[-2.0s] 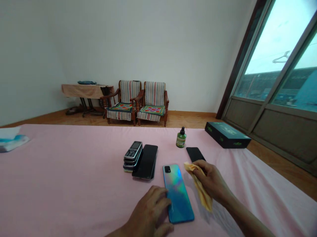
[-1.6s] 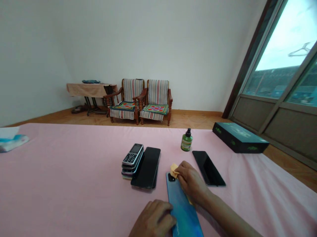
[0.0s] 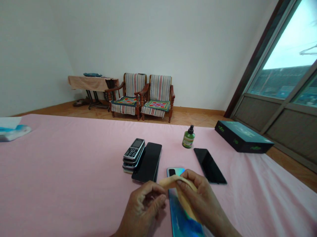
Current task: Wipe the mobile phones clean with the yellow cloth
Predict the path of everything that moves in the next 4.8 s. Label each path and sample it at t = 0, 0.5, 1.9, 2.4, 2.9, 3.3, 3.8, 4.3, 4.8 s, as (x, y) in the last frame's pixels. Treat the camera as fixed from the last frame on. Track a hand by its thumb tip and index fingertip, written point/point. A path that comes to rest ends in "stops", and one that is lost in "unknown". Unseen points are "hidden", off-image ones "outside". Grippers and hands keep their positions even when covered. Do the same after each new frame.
yellow cloth: (179, 190) (171, 205) (183, 215) (174, 170) (172, 180) (174, 197) (175, 229) (199, 232) (186, 175)
smartphone with shiny blue back: (181, 208) (181, 208) (180, 199) (180, 206) (179, 207) (178, 204) (179, 197) (181, 203) (181, 203)
left hand: (169, 195)/(165, 194) (170, 200)/(172, 195) outside/(176, 236) (179, 234)/(175, 233) outside/(175, 231) outside/(171, 223) outside/(180, 212) outside/(178, 213) outside/(175, 212)
right hand: (174, 180)/(178, 190) (169, 197)/(167, 177) (180, 224)/(175, 228) (172, 168)/(170, 174) (171, 182)/(168, 187) (174, 206)/(168, 210) outside (196, 236)/outside (183, 173)/(182, 180)

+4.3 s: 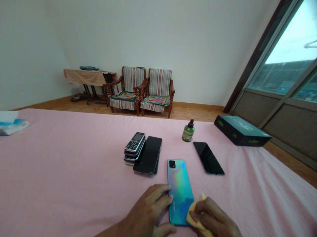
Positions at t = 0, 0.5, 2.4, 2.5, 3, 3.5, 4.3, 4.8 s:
yellow cloth: (197, 216) (185, 167) (195, 200) (195, 195) (200, 190) (180, 177) (176, 174) (172, 204)
smartphone with shiny blue back: (180, 191) (181, 191) (180, 191) (180, 191) (180, 188) (171, 182) (171, 180) (169, 177)
left hand: (176, 235)/(178, 200) (171, 233)/(175, 199) (173, 235)/(176, 193) (173, 236)/(176, 193) (172, 226)/(178, 193) (164, 215)/(171, 180) (165, 212)/(173, 183) (166, 211)/(172, 175)
right hand: (194, 220)/(188, 224) (182, 165)/(181, 171) (191, 201)/(186, 207) (189, 196)/(185, 203) (195, 177)/(188, 181) (175, 166)/(171, 170) (175, 177)/(165, 171) (172, 208)/(162, 202)

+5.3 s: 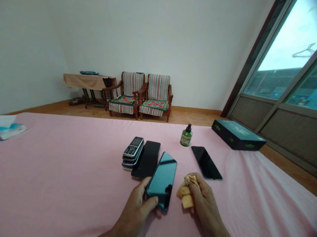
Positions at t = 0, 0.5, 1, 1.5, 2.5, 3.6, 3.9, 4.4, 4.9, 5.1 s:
yellow cloth: (186, 192) (182, 215) (225, 185) (223, 179) (225, 169) hidden hidden (184, 179) (188, 188) (185, 184)
smartphone with shiny blue back: (162, 180) (170, 178) (210, 160) (203, 161) (207, 160) (202, 157) (203, 157) (210, 163) stops
left hand: (162, 197)/(163, 185) (166, 209)/(167, 184) (169, 205)/(171, 190) (172, 206)/(172, 194) (173, 208)/(174, 198) (174, 211)/(174, 203) (160, 202)/(167, 196) (142, 190)/(150, 174) (147, 186)/(150, 173) (147, 181)/(150, 171)
right hand: (188, 178)/(186, 188) (179, 191)/(172, 194) (217, 164)/(217, 174) (213, 163)/(218, 172) (216, 164)/(222, 176) (199, 159)/(209, 160) (199, 159)/(207, 155) (179, 157)/(175, 164) (183, 181)/(186, 183) (181, 175)/(183, 180)

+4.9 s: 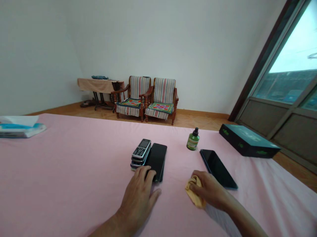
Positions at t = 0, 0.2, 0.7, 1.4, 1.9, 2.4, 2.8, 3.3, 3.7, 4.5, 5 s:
yellow cloth: (195, 193) (193, 188) (195, 177) (190, 164) (183, 174) (173, 192) (180, 190) (176, 198) (174, 194) (186, 170) (178, 174)
black smartphone: (156, 161) (157, 161) (162, 166) (186, 195) stops
left hand: (154, 188)/(157, 174) (154, 182)/(157, 172) (156, 185)/(166, 176) (176, 229)/(183, 222) (177, 224)/(181, 220) (173, 194)/(169, 183) (169, 183)/(167, 179) (175, 195)/(174, 183) (174, 192)/(170, 193) (173, 233)/(179, 221) (177, 232)/(182, 223)
right hand: (190, 185)/(193, 187) (188, 178)/(191, 184) (193, 166)/(193, 171) (194, 167)/(188, 167) (186, 177)/(182, 180) (172, 184)/(173, 186) (184, 168)/(184, 177) (172, 190)/(168, 192) (169, 199)/(165, 175) (184, 164)/(181, 166) (179, 174)/(174, 177)

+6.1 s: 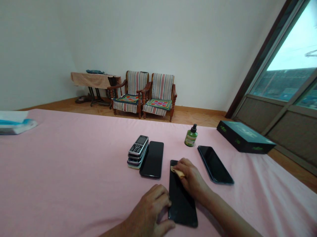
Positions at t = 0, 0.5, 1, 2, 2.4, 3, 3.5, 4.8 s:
yellow cloth: (177, 172) (176, 179) (179, 219) (191, 188) (187, 164) (188, 173) (173, 167) (193, 203)
left hand: (170, 230)/(173, 212) (171, 227)/(172, 205) (174, 235)/(177, 189) (174, 230)/(179, 194) (175, 231)/(180, 194) (175, 230)/(179, 194) (177, 233)/(178, 196) (178, 232)/(179, 195)
right hand: (181, 176)/(171, 174) (179, 181)/(168, 179) (182, 225)/(167, 218) (194, 190)/(181, 187) (188, 165)/(179, 164) (191, 177)/(181, 173) (175, 166)/(165, 165) (195, 207)/(181, 203)

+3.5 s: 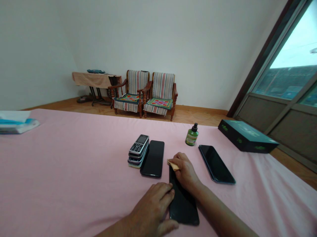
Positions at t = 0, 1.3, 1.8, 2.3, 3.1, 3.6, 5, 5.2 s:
yellow cloth: (174, 166) (194, 202) (194, 196) (175, 165) (187, 227) (194, 202) (191, 161) (189, 166)
black smartphone: (182, 193) (181, 189) (181, 190) (183, 193) (181, 188) (181, 189) (176, 181) (175, 182)
left hand: (178, 232)/(179, 195) (178, 231)/(180, 194) (177, 229)/(179, 194) (176, 231)/(178, 193) (178, 236)/(175, 184) (177, 230)/(182, 196) (167, 208)/(178, 189) (168, 208)/(178, 188)
right hand: (176, 165)/(166, 164) (195, 206)/(181, 202) (192, 201)/(182, 199) (177, 165)/(167, 162) (179, 230)/(173, 227) (184, 196)/(182, 202) (188, 156)/(183, 152) (188, 166)/(178, 159)

